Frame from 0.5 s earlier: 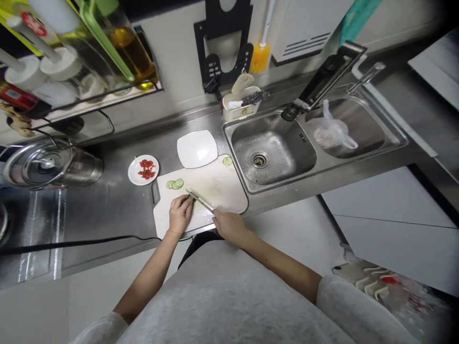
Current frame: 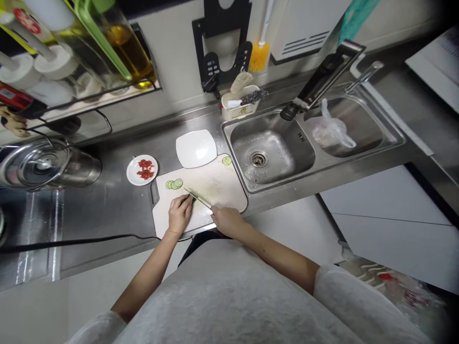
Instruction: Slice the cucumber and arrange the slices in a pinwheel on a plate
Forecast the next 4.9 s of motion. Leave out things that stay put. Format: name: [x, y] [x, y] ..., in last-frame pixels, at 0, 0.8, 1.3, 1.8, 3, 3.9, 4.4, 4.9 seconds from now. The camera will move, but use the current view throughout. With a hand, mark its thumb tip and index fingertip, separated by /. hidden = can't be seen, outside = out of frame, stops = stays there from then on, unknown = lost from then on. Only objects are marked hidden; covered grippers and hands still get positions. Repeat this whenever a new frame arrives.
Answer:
kitchen knife with black handle: [202, 200] [203, 201] [202, 201] [202, 200] [216, 203] [224, 193] [210, 201] [207, 203]
dark green cucumber: [184, 202] [184, 201] [184, 202] [184, 202] [180, 213] [187, 206] stops
round cucumber slice: hidden hidden hidden hidden [199, 199] [181, 183] stops
left hand: [190, 203]/[193, 198] [191, 203]/[194, 197] [190, 203]/[194, 197] [191, 203]/[194, 197] [196, 201]/[200, 200] [178, 182]/[179, 182] [187, 201]/[190, 197] [191, 202]/[194, 195]
right hand: [214, 216]/[214, 214] [214, 215]/[214, 213] [213, 215]/[214, 213] [212, 213]/[213, 212] [231, 214]/[229, 205] [237, 206]/[237, 200] [220, 213]/[223, 211] [216, 216]/[219, 215]

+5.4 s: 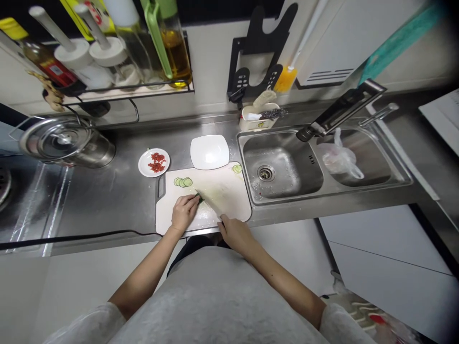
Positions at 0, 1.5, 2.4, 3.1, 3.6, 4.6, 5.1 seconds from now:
kitchen knife with black handle: [212, 205] [213, 204] [211, 204] [210, 203] [210, 203] [218, 205] [227, 209]
round cucumber slice: hidden hidden hidden hidden hidden [202, 192] [212, 198]
left hand: [197, 202]/[200, 197] [197, 202]/[200, 197] [197, 203]/[200, 197] [197, 202]/[200, 197] [197, 202]/[200, 197] [199, 198]/[201, 187] [208, 199]/[213, 200]
right hand: [220, 222]/[222, 223] [220, 221]/[222, 221] [219, 221]/[221, 222] [218, 221]/[219, 221] [217, 221]/[218, 220] [229, 218]/[231, 215] [239, 222]/[240, 219]

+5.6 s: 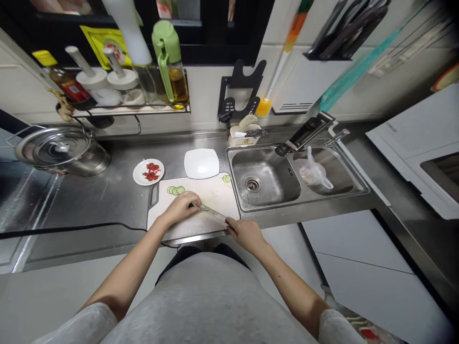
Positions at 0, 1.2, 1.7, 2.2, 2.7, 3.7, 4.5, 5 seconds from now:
kitchen knife with black handle: [217, 216] [224, 214] [234, 209] [245, 214] [232, 204] [223, 204] [222, 206] [226, 205]
dark green cucumber: [186, 208] [186, 208] [186, 208] [186, 208] [177, 212] [148, 196] stops
round cucumber slice: [200, 206] [186, 188] stops
thin cucumber scrap: hidden [209, 199] [221, 189] [227, 180] stops
left hand: [200, 207]/[200, 207] [194, 186]/[195, 181] [225, 188]/[224, 190] [227, 180]/[228, 174] [193, 214]/[189, 202] [157, 193]/[154, 184] [178, 203]/[178, 199] [183, 191]/[180, 188]
right hand: [229, 226]/[229, 223] [235, 224]/[234, 219] [245, 222]/[243, 218] [253, 227]/[252, 222] [241, 216]/[241, 212] [231, 217]/[233, 213] [229, 220]/[231, 215] [234, 216]/[235, 212]

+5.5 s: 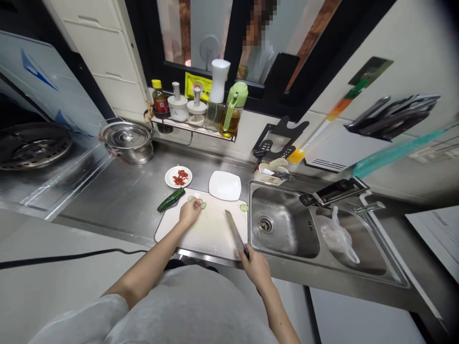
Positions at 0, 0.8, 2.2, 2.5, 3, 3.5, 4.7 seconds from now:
kitchen knife with black handle: [235, 232] [208, 237] [204, 235] [204, 233] [221, 234] [222, 234] [226, 238]
round cucumber slice: [197, 204] [193, 219] [193, 220] [193, 220] [194, 219] [194, 220] [173, 220]
left hand: [198, 207]/[199, 205] [189, 220]/[191, 216] [190, 220]/[190, 215] [190, 221]/[190, 216] [191, 219]/[191, 216] [189, 220]/[192, 218] [198, 203]/[196, 200]
right hand: [241, 249]/[242, 248] [219, 253]/[220, 251] [214, 248]/[213, 246] [214, 247]/[213, 246] [229, 249]/[230, 249] [229, 250]/[230, 251] [232, 256]/[233, 258]

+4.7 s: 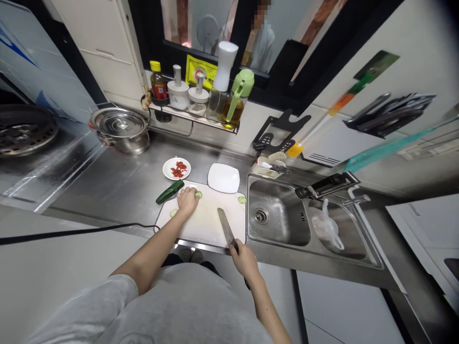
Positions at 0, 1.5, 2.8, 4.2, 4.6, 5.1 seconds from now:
kitchen knife with black handle: [227, 228] [208, 231] [204, 227] [218, 225] [221, 226] [224, 228]
round cucumber slice: [191, 191] [193, 212] [193, 212] [177, 214] [173, 210] hidden
left hand: [198, 195]/[196, 192] [188, 211]/[191, 209] [189, 212]/[191, 209] [172, 213]/[175, 211] [177, 209]/[179, 205] [198, 194]/[198, 190]
right hand: [232, 245]/[233, 247] [219, 247]/[219, 247] [213, 242]/[211, 240] [225, 239]/[225, 238] [227, 241]/[227, 240] [230, 245]/[230, 244]

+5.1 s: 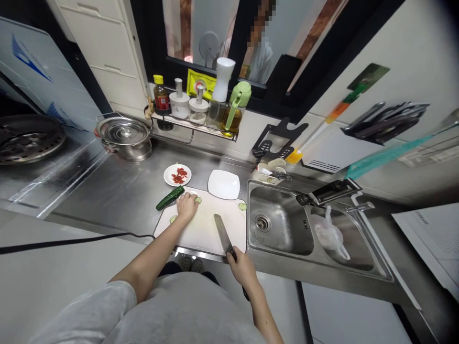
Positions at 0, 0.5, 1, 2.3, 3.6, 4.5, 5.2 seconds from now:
kitchen knife with black handle: [223, 235] [222, 237] [209, 241] [206, 237] [204, 233] [217, 229] [221, 231]
round cucumber slice: [191, 197] [199, 209] [193, 219] [192, 218] [192, 219] [177, 219] hidden
left hand: [197, 201]/[197, 197] [197, 209]/[196, 207] [187, 220]/[190, 215] [190, 219]/[192, 215] [190, 220]/[192, 215] [178, 219]/[178, 218] [193, 203]/[193, 198]
right hand: [229, 253]/[229, 252] [228, 253]/[228, 254] [219, 258]/[219, 258] [219, 254]/[217, 252] [217, 247]/[216, 246] [223, 245]/[224, 247] [226, 247]/[227, 249]

